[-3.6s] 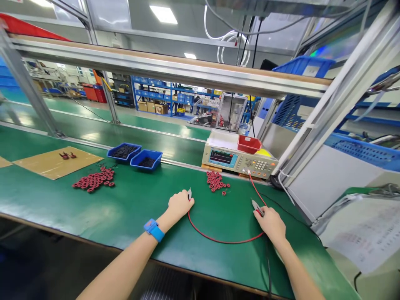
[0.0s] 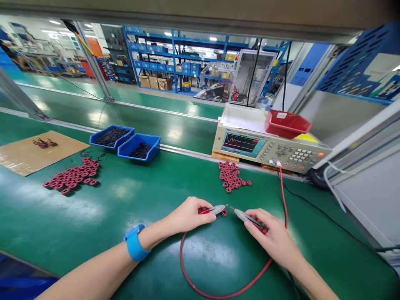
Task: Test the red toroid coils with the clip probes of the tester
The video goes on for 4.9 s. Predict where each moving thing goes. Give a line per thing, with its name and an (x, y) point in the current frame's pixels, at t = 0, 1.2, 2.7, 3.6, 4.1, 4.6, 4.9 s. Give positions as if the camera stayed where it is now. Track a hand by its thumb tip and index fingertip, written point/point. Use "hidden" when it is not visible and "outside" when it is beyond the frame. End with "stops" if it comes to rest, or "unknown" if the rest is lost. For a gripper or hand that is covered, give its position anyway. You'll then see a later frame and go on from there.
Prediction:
grey clip probe with red cable: (214, 210) (215, 210) (214, 210) (214, 209) (193, 201) (208, 200) (202, 198)
grey clip probe with black cable: (246, 217) (245, 217) (243, 219) (239, 223) (243, 219) (242, 198) (236, 200)
red toroid coil: (224, 213) (224, 213) (224, 212) (224, 212) (206, 201) (160, 177) (160, 177)
left hand: (216, 217)/(214, 219) (216, 217)/(213, 219) (215, 217)/(212, 220) (214, 217)/(213, 219) (196, 208)/(192, 211) (208, 207)/(202, 209) (202, 205)/(195, 207)
right hand: (247, 223)/(244, 218) (246, 222)/(244, 218) (244, 223)/(241, 221) (240, 227)/(237, 226) (244, 221)/(241, 220) (240, 200)/(241, 200) (237, 204)/(236, 200)

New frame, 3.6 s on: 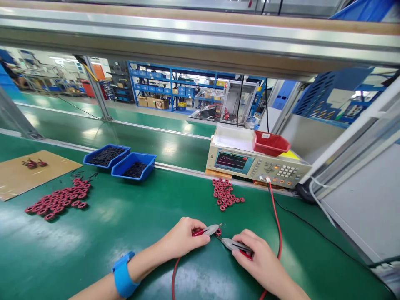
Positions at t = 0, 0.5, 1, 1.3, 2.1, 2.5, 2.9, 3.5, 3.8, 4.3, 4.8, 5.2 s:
grey clip probe with red cable: (209, 230) (187, 222) (202, 220) (196, 218) stops
grey clip probe with black cable: (234, 245) (238, 240) (236, 217) (231, 219) (227, 230) (227, 230) (227, 229) (229, 225) (222, 230) (221, 230) (222, 230) (227, 223)
red toroid coil: (218, 232) (200, 221) (154, 198) stops
red toroid coil: (223, 208) (223, 208) (223, 208) (217, 211) (208, 221) stops
left hand: (209, 239)/(208, 242) (190, 229)/(186, 233) (203, 228)/(196, 231) (196, 226)/(189, 228) (196, 229)/(190, 232) (194, 230)/(189, 232) (195, 231)/(193, 231) (196, 228)/(192, 230) (195, 229)/(194, 231) (195, 230)/(193, 231) (195, 229)/(190, 232) (194, 230)/(190, 232)
right hand: (236, 249)/(232, 248) (239, 242)/(237, 242) (235, 219)/(235, 219) (231, 223)/(231, 219) (226, 234)/(225, 229) (227, 234)/(226, 230) (228, 234)/(226, 230) (229, 230)/(226, 228) (222, 234)/(219, 231) (221, 235)/(218, 231) (222, 232)/(220, 230) (226, 225)/(225, 225)

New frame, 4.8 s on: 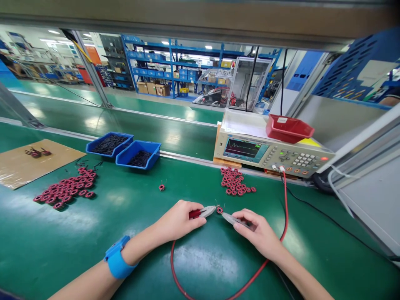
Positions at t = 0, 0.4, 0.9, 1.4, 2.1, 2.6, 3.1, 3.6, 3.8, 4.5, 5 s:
grey clip probe with red cable: (205, 212) (206, 211) (205, 211) (206, 213) (208, 222) (208, 223) (208, 222) (208, 221) (208, 222) (211, 215) (211, 221)
grey clip probe with black cable: (234, 220) (238, 213) (237, 213) (240, 212) (237, 216) (237, 216) (246, 236) (238, 231) (239, 233) (261, 204) (254, 231)
red toroid coil: (219, 210) (220, 210) (220, 211) (219, 212) (224, 226) (224, 226) (224, 225) (224, 224) (224, 225) (162, 188) (162, 188)
red toroid coil: (253, 189) (253, 189) (253, 189) (253, 189) (253, 189) (253, 189) (253, 189) (253, 189) (253, 189) (250, 201) (233, 231)
left hand: (206, 220)/(200, 222) (205, 221)/(200, 222) (205, 220)/(201, 222) (206, 223)/(201, 223) (206, 232)/(202, 232) (205, 234)/(201, 232) (207, 232)/(200, 231) (205, 231)/(200, 231) (207, 231)/(200, 231) (210, 224)/(200, 226) (213, 231)/(208, 231)
right hand: (235, 223)/(231, 220) (238, 216)/(236, 215) (238, 216)/(235, 215) (241, 214)/(238, 212) (240, 219)/(233, 213) (240, 219)/(233, 214) (249, 237)/(241, 234) (241, 236)/(235, 231) (245, 238)/(237, 232) (259, 206)/(258, 205) (255, 234)/(251, 234)

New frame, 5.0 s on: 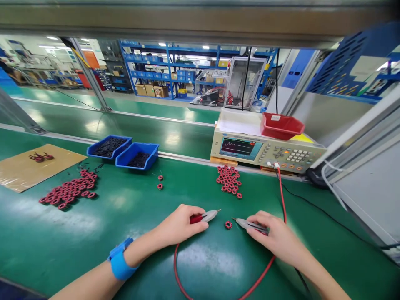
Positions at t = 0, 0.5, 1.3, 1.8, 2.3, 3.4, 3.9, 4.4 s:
grey clip probe with black cable: (248, 225) (240, 234) (242, 230) (242, 230) (242, 218) (238, 216) stops
red toroid coil: (228, 225) (225, 224) (222, 218) stops
right hand: (249, 228)/(246, 228) (242, 238)/(238, 236) (244, 234)/(239, 233) (244, 234)/(239, 234) (243, 221)/(239, 219) (239, 218)/(236, 217) stops

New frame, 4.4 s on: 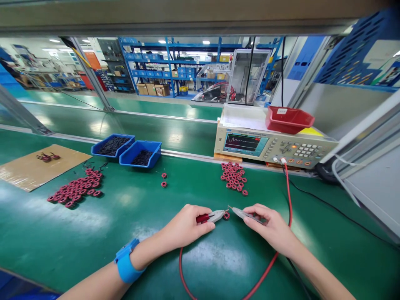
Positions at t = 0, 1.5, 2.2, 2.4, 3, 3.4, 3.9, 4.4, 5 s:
grey clip probe with black cable: (244, 215) (245, 219) (246, 220) (245, 231) (242, 225) (244, 226) (255, 211) (256, 203) (245, 213)
red toroid coil: (226, 216) (226, 216) (227, 216) (227, 216) (227, 215) (223, 215) (152, 178) stops
red toroid coil: (245, 193) (245, 193) (245, 193) (245, 193) (245, 193) (245, 193) (245, 193) (245, 193) (230, 208)
left hand: (214, 225)/(209, 227) (214, 225)/(208, 228) (214, 225)/(209, 227) (214, 226)/(208, 227) (214, 225)/(208, 227) (206, 225)/(199, 227) (214, 218)/(208, 218) (216, 219)/(211, 219) (217, 224)/(217, 218)
right hand: (244, 219)/(241, 217) (246, 223)/(242, 222) (247, 224)/(243, 223) (248, 233)/(242, 232) (245, 229)/(241, 230) (246, 229)/(242, 230) (256, 214)/(254, 214) (255, 205)/(253, 203) (245, 216)/(242, 213)

